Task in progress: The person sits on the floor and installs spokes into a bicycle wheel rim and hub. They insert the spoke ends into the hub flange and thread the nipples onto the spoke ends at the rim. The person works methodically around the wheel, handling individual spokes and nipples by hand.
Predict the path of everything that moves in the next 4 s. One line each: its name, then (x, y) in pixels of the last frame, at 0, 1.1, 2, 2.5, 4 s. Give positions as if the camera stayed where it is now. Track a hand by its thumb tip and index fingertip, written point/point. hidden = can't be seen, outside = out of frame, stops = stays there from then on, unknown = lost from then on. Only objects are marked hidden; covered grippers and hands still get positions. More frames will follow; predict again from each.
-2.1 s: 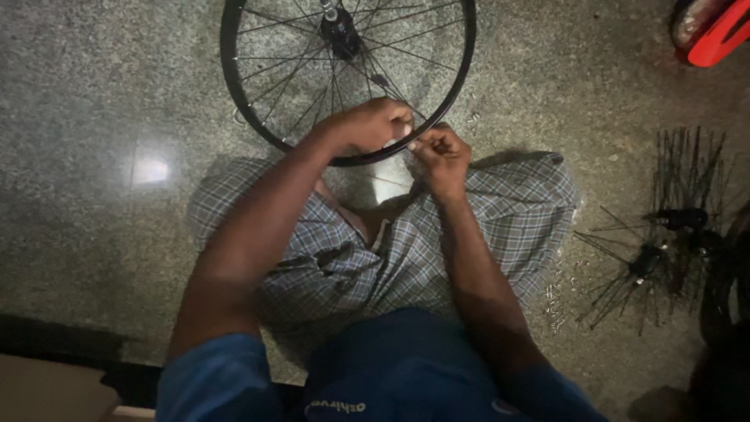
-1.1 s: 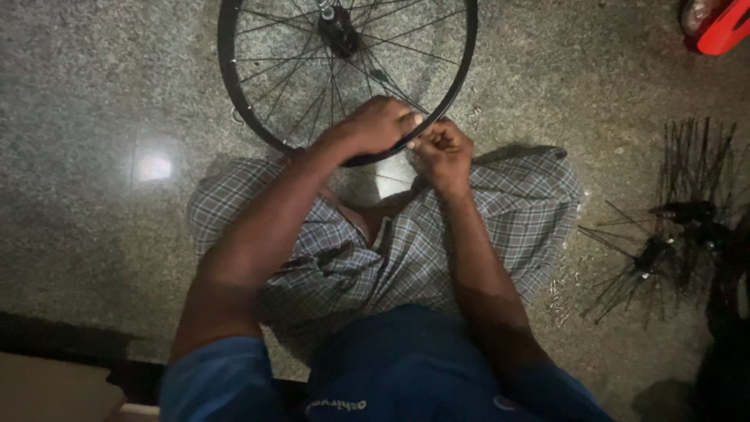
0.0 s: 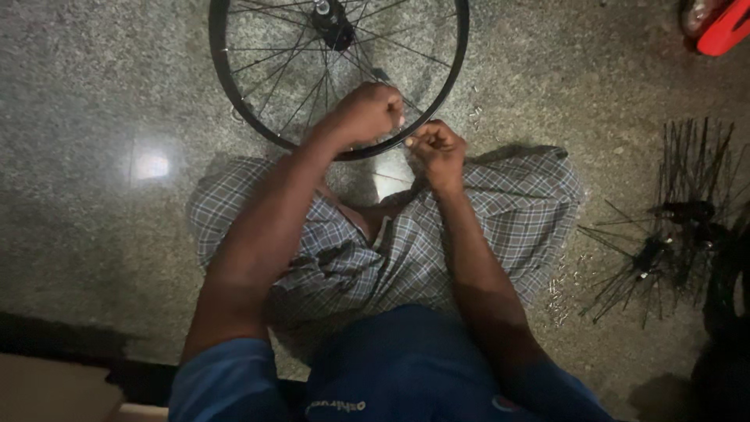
black spoked bicycle wheel: (337, 30) (324, 42) (326, 23) (337, 19) (330, 32)
left hand: (404, 118)/(400, 115) (379, 114)/(381, 112) (404, 104)/(398, 116) (405, 113)/(401, 110) (395, 124)/(396, 111)
right hand: (409, 139)/(416, 135) (375, 162)/(376, 160) (445, 108)/(483, 104) (450, 93)/(462, 64) (429, 144)/(424, 135)

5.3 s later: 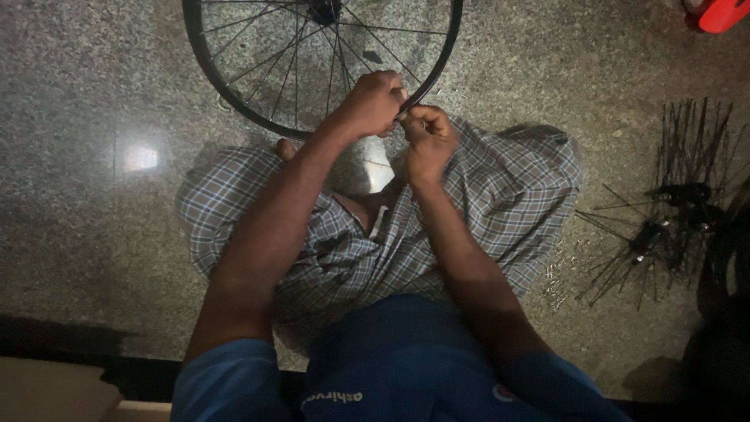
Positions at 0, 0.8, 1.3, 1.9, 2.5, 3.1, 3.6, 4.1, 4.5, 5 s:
black spoked bicycle wheel: (323, 13) (330, 12) (331, 11) (339, 6) (341, 6) (324, 2) (331, 24) (323, 28) (323, 19) (324, 20)
left hand: (403, 89)/(401, 98) (401, 100)/(396, 110) (403, 97)/(390, 105) (403, 99)/(393, 104) (401, 113)/(398, 116) (385, 111)/(368, 125) (368, 138)/(351, 146) (381, 73)/(344, 57) (355, 51)/(337, 53) (333, 56)/(332, 51)
right hand: (409, 116)/(412, 115) (410, 113)/(418, 110) (406, 119)/(412, 117) (407, 119)/(414, 119) (407, 123)/(414, 121) (452, 108)/(451, 102) (472, 100)/(466, 89) (433, 101)/(434, 102) (434, 101)/(433, 97) (430, 102)/(427, 99)

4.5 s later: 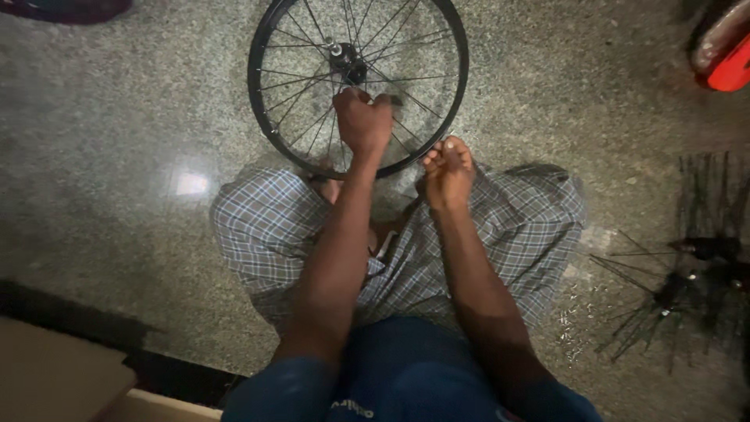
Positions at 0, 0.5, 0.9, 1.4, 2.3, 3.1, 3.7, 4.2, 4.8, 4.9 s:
black spoked bicycle wheel: (355, 70) (356, 72) (350, 68) (343, 62) (349, 41) (348, 42) (368, 63) (365, 68) (377, 66) (378, 66)
left hand: (381, 98)/(365, 99) (360, 101)/(360, 97) (364, 88)/(362, 87) (363, 65)/(347, 52) (379, 38)/(369, 25) (385, 70)/(380, 83) (389, 127)/(386, 128) (401, 154)/(393, 145) (431, 138)/(425, 134) (431, 139)/(424, 134)
right hand: (450, 143)/(449, 140) (445, 144)/(443, 142) (439, 143)/(438, 140) (425, 145)/(425, 144) (422, 140)/(419, 147) (410, 151)/(410, 151) (416, 155)/(423, 168) (438, 170)/(438, 155) (471, 157)/(469, 154) (459, 160)/(457, 157)

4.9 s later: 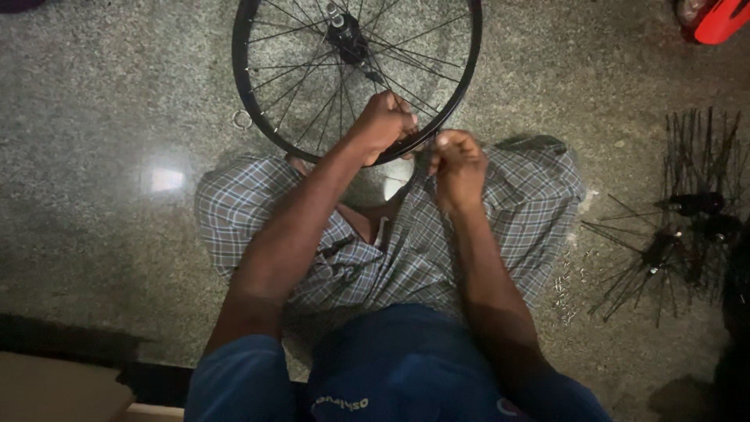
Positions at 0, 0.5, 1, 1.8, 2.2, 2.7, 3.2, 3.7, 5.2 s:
black spoked bicycle wheel: (354, 41) (350, 45) (350, 45) (350, 45) (352, 45) (339, 57) (347, 59) (344, 58) (335, 58)
left hand: (415, 117)/(407, 112) (416, 116)/(408, 109) (414, 115)/(409, 107) (418, 113)/(410, 108) (416, 119)/(405, 112) (416, 138)/(412, 131) (417, 136)/(409, 139) (421, 134)/(412, 142) (397, 146)/(394, 146)
right hand: (444, 136)/(443, 134) (433, 148)/(431, 141) (429, 146)/(432, 142) (422, 147)/(427, 147) (419, 147)/(430, 144) (419, 153)/(428, 150) (423, 153)/(431, 150) (422, 155)/(430, 152) (453, 135)/(451, 130)

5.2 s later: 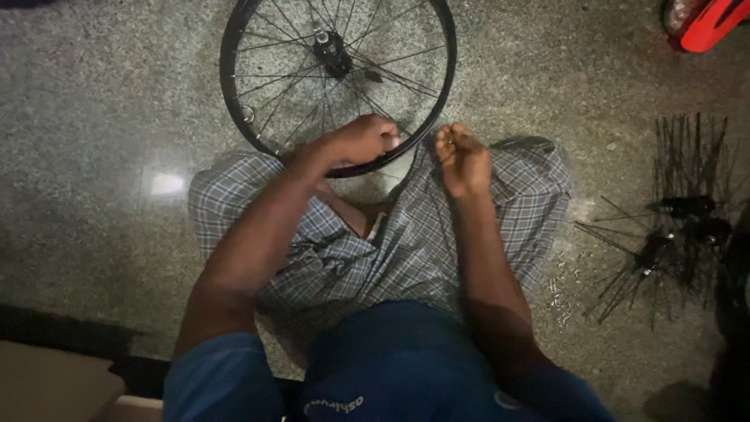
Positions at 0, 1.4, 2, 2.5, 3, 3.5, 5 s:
black spoked bicycle wheel: (336, 57) (340, 67) (337, 65) (334, 65) (336, 64) (342, 67) (352, 56)
left hand: (397, 145)/(394, 146) (408, 132)/(407, 138) (416, 129)/(415, 132) (412, 129)/(411, 135) (410, 132)/(412, 141) (408, 142)/(408, 151) (404, 140)/(398, 146)
right hand: (452, 135)/(450, 130) (435, 135)/(435, 134) (433, 145)/(432, 140) (421, 149)/(422, 146) (421, 152)/(426, 149) (415, 152)/(424, 146) (412, 154)/(420, 149)

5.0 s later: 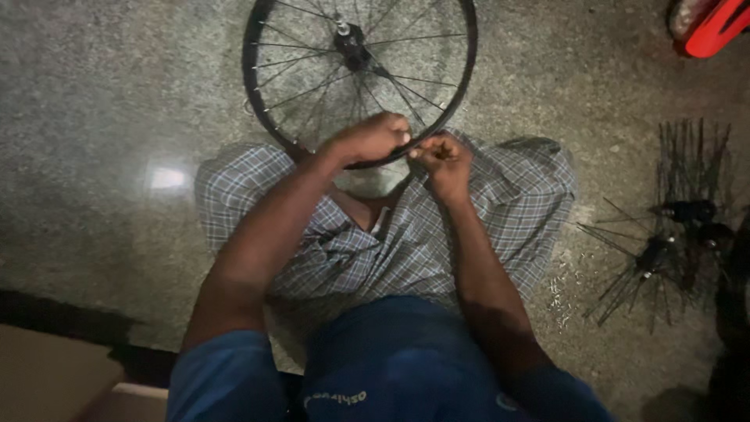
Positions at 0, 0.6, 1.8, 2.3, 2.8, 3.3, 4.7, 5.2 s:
black spoked bicycle wheel: (357, 50) (365, 40) (355, 35) (350, 42) (357, 34) (354, 31) (362, 44) (363, 46)
left hand: (408, 137)/(401, 143) (417, 127)/(405, 133) (394, 131)/(385, 130) (382, 84)/(355, 67) (384, 54)/(384, 59) (360, 65)/(368, 71) (413, 128)/(404, 120) (427, 116)/(418, 107)
right hand: (415, 152)/(423, 147) (411, 151)/(418, 147) (446, 133)/(444, 131) (406, 139)/(414, 147) (398, 146)/(406, 156) (405, 140)/(409, 144) (458, 144)/(452, 140) (454, 140)/(449, 134)

